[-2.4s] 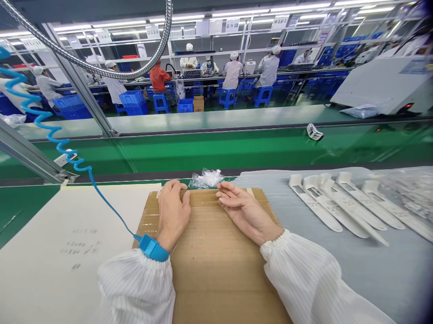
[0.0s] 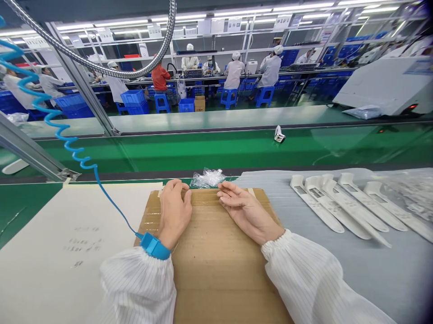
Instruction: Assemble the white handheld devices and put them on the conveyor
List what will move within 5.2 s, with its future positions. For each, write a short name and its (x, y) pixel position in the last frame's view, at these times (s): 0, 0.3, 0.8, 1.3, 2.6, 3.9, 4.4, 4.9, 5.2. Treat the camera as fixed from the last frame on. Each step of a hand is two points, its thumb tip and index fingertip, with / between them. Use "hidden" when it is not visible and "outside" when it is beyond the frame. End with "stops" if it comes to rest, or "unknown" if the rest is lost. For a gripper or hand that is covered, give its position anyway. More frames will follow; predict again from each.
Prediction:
white handheld device body with green circuit board: (279, 134) (279, 134) (279, 134) (279, 134) (279, 134) (204, 154) (208, 188) (171, 174) (171, 172)
white plastic front cover: (317, 205) (317, 205) (317, 205) (317, 205) (317, 205) (317, 205) (317, 205) (317, 205) (306, 200)
left hand: (187, 191)/(190, 191) (187, 191)/(189, 190) (187, 191)/(190, 190) (181, 197)/(186, 182) (181, 199)/(184, 176) (189, 185)/(183, 170) (206, 197)/(209, 192) (179, 178)/(182, 179) (185, 176)/(187, 174)
right hand: (222, 199)/(226, 185) (221, 200)/(225, 186) (220, 201)/(225, 185) (220, 197)/(224, 186) (221, 198)/(225, 186) (214, 142)/(226, 147) (223, 181)/(223, 176) (216, 178)/(217, 182) (269, 176)/(261, 174)

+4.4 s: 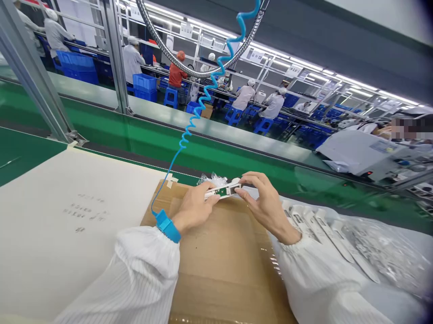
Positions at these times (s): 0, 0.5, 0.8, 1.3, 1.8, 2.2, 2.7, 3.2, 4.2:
white handheld device body with green circuit board: (224, 189) (195, 168) (198, 166) (204, 177) (207, 175) (239, 189) (256, 205) (246, 191) (242, 190)
white plastic front cover: (297, 228) (297, 228) (292, 221) (281, 209) (226, 188) (230, 193) (249, 209) (236, 193) (234, 189)
left hand: (217, 197)/(219, 193) (196, 173)/(196, 175) (206, 173)/(205, 172) (219, 186)/(215, 183) (207, 183)/(203, 184) (220, 195)/(221, 184) (239, 216)/(231, 203) (234, 199)/(235, 186) (223, 182)/(222, 199)
right hand: (237, 187)/(238, 183) (223, 183)/(223, 187) (267, 194)/(260, 191) (281, 188)/(283, 191) (232, 188)/(228, 178) (235, 190)/(230, 181) (252, 183)/(247, 194) (238, 184)/(228, 185) (239, 184)/(229, 183)

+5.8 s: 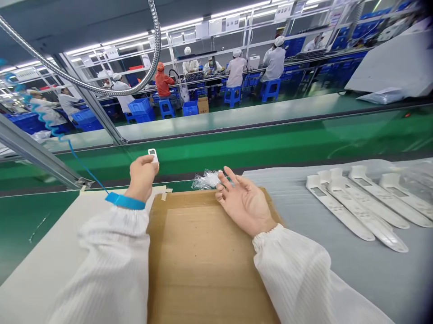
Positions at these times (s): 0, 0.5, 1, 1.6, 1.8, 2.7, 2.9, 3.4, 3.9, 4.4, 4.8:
right hand: (235, 175)/(228, 168) (235, 175)/(226, 170) (232, 177)/(226, 171) (217, 192)/(222, 175) (220, 193)/(225, 174) (223, 195)/(219, 178) (225, 194)/(218, 178) (226, 197)/(216, 177) (233, 178)/(232, 176) stops

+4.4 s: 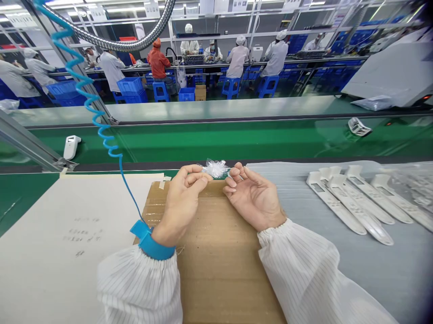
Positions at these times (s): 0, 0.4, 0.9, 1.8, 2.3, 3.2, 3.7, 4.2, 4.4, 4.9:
left hand: (209, 176)/(202, 170) (220, 180)/(209, 174) (206, 171)/(194, 170) (204, 173)/(198, 173) (204, 174)/(197, 173) (192, 187)/(192, 172) (194, 187)/(192, 174) (197, 184)/(192, 173) (200, 179)/(192, 173) (195, 182)/(191, 171)

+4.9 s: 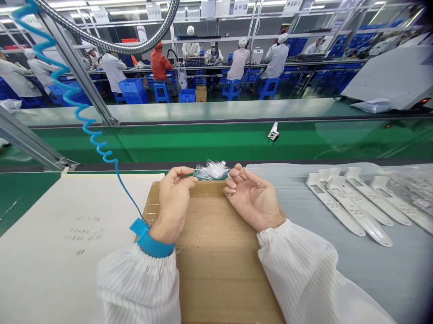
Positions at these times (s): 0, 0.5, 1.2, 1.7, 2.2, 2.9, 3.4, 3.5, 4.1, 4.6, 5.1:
white handheld device body with green circuit board: (273, 132) (273, 132) (273, 132) (273, 132) (273, 132) (221, 133) (200, 149) (200, 166) (192, 175) (169, 168) (158, 166)
left hand: (196, 182)/(192, 172) (195, 164)/(195, 172) (185, 181)/(186, 186) (188, 180)/(194, 183) (199, 173)/(193, 176) (187, 169)/(183, 173) (186, 166)/(178, 157) (205, 174)/(203, 167) (204, 185)/(206, 177) (187, 173)/(188, 175) (175, 172)/(178, 173)
right hand: (242, 167)/(242, 166) (243, 167)/(241, 167) (242, 168)/(240, 167) (242, 168)/(241, 167) (242, 168)/(241, 167) (224, 138)/(228, 134) (220, 130)/(216, 129) (223, 146)/(215, 145) (220, 168)/(221, 175) (210, 160)/(209, 161) (209, 166)/(209, 172)

